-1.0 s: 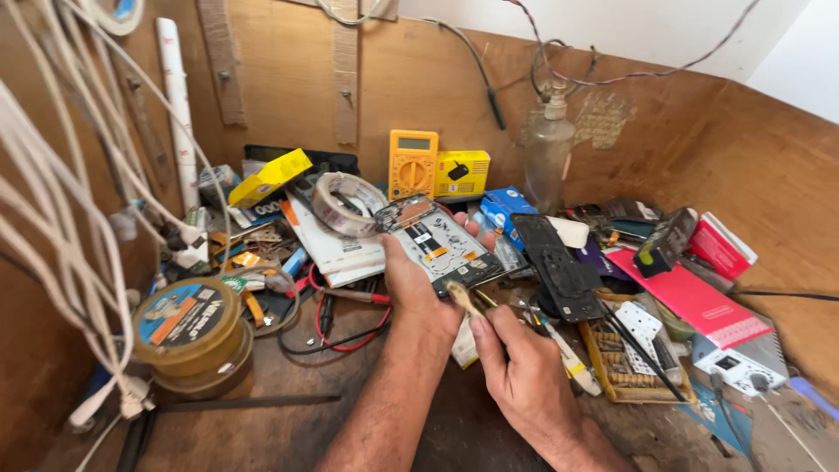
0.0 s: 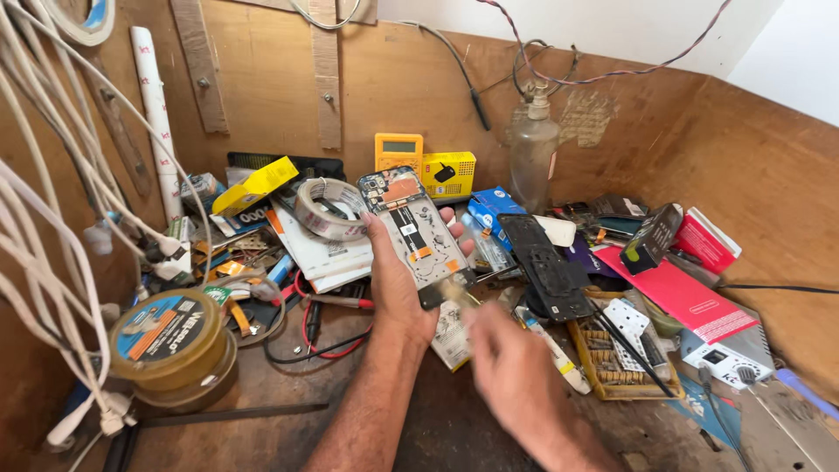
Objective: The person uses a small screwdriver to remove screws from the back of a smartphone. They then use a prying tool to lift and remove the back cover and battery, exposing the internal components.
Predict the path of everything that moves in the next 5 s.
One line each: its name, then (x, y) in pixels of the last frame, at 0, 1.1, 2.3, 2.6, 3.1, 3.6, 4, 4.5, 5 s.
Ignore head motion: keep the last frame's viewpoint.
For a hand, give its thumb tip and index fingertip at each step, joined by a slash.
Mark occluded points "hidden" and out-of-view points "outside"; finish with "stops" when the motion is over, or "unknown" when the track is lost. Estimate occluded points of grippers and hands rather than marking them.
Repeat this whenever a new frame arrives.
opened smartphone: (416, 235) (435, 253) (432, 259) (433, 259) (436, 260) stops
small cleaning toothbrush: (468, 304) (478, 288) (477, 289) (481, 288) (474, 293) (476, 292) (511, 277) (473, 291) (486, 280)
left hand: (364, 219)/(428, 201) (378, 237)/(442, 232) (378, 241)/(438, 239) (377, 241)/(441, 240) (374, 240)/(438, 233) (373, 244)/(439, 242) (373, 246)/(429, 235) (377, 247)/(440, 236) (378, 249)/(431, 236)
right hand: (476, 307)/(480, 319) (480, 303)/(483, 306) (483, 307)/(487, 314) (479, 308)/(482, 313) (478, 310)/(483, 317) (478, 310)/(482, 317) (509, 299)/(497, 323) (478, 305)/(471, 320) (480, 298)/(476, 315)

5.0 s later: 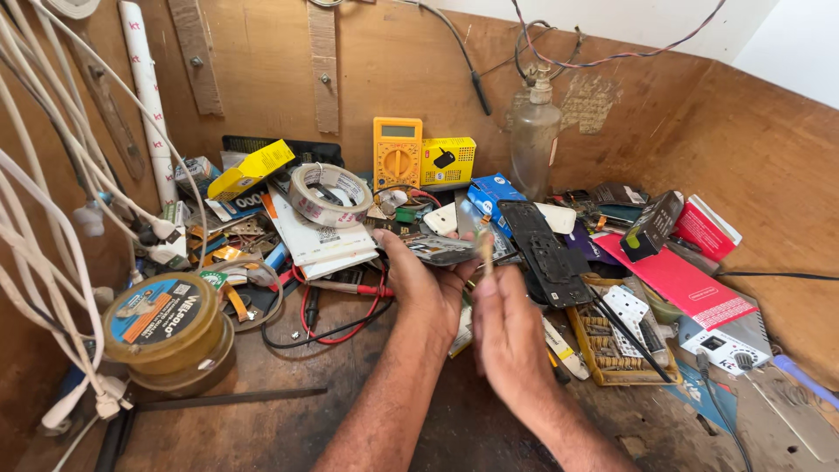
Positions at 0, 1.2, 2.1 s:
small cleaning toothbrush: (488, 266) (476, 280) (476, 280)

